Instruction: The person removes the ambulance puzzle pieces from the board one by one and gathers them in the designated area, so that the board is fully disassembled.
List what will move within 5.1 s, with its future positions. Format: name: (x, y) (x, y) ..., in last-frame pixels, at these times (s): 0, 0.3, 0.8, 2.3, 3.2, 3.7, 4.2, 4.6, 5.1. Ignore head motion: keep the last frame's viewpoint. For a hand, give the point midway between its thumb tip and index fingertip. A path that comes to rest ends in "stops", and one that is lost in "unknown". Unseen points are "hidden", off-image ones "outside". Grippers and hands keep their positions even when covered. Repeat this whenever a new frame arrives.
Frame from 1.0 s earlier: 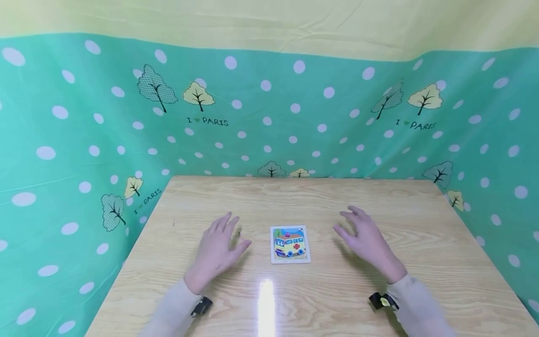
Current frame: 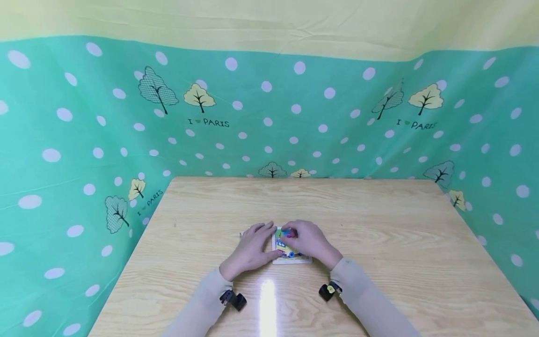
green corner puzzle piece: (279, 234) (280, 233) (280, 235) (282, 232) (310, 229) (329, 227) (345, 222) stops
right hand: (278, 236) (276, 237) (277, 239) (282, 229) (311, 224) (331, 222) (347, 217) stops

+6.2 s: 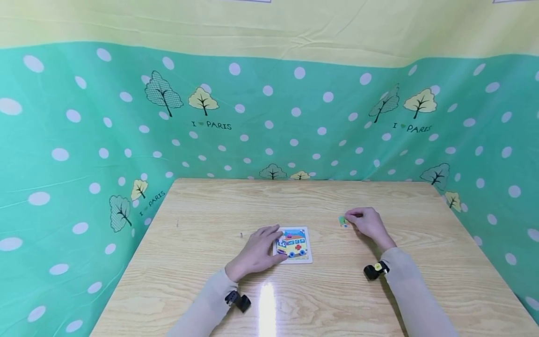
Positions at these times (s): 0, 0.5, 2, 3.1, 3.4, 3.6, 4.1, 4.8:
right hand: (345, 217) (345, 217) (291, 230) (279, 236) (280, 236) (283, 230) (287, 230) (290, 229)

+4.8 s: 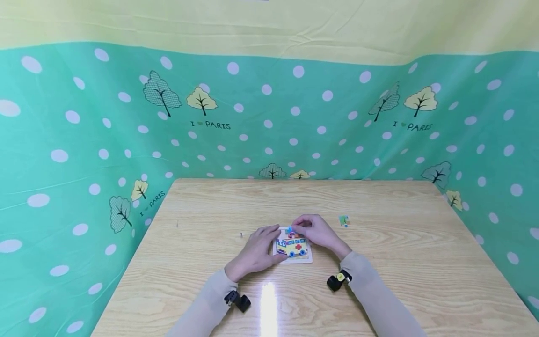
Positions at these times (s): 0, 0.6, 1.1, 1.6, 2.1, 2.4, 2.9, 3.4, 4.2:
blue and red puzzle piece: (291, 231) (299, 230) (309, 229) (320, 228) (332, 225) (340, 222) (352, 219) (355, 220) (357, 220)
right hand: (290, 229) (298, 227) (309, 226) (319, 225) (333, 220) (341, 217) (354, 214) stops

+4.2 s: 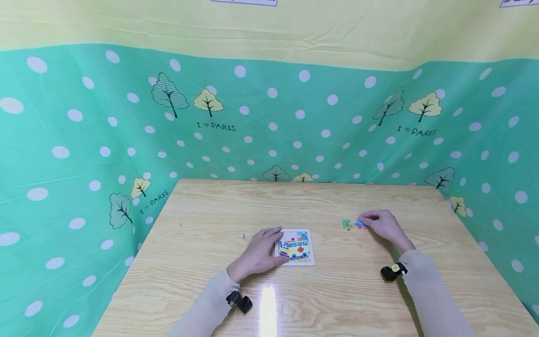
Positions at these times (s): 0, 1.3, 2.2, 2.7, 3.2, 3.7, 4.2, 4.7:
right hand: (358, 219) (354, 217) (335, 218) (320, 224) (307, 227) (296, 232) (294, 233) (295, 237)

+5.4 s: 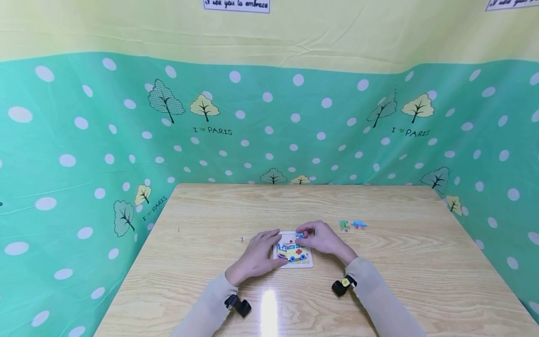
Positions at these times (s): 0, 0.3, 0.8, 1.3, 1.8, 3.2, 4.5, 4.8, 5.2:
blue corner puzzle piece: (300, 235) (300, 234) (302, 233) (309, 230) (320, 228) (359, 221) (374, 224) stops
right hand: (293, 240) (292, 237) (295, 235) (302, 232) (313, 229) (353, 220) (367, 224) stops

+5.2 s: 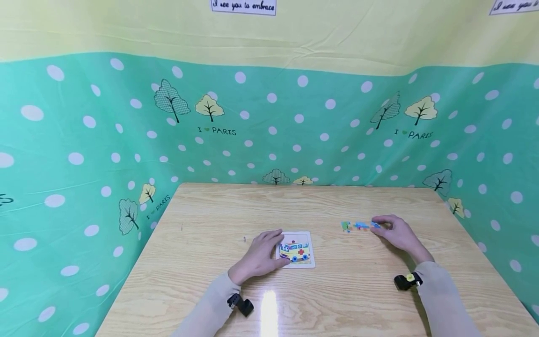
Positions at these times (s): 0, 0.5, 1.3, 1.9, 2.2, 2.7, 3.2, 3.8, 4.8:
right hand: (370, 225) (367, 224) (354, 225) (336, 231) (325, 236) (303, 245) (285, 252) (282, 252) (283, 248)

